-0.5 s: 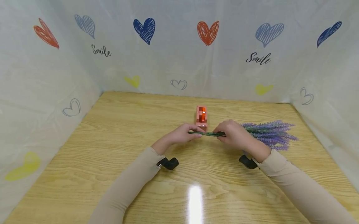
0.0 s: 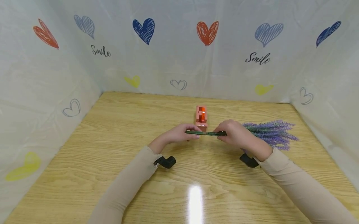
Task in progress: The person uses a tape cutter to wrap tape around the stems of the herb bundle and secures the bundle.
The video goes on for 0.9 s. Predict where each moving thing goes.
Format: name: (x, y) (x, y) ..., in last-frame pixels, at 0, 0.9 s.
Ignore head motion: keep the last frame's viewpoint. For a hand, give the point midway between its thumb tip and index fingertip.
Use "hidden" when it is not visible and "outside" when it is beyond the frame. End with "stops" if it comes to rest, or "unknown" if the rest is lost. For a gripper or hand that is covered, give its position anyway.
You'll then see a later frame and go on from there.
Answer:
purple lavender bundle with green stems: (247, 133) (236, 139)
left hand: (198, 137) (181, 136)
right hand: (215, 137) (208, 144)

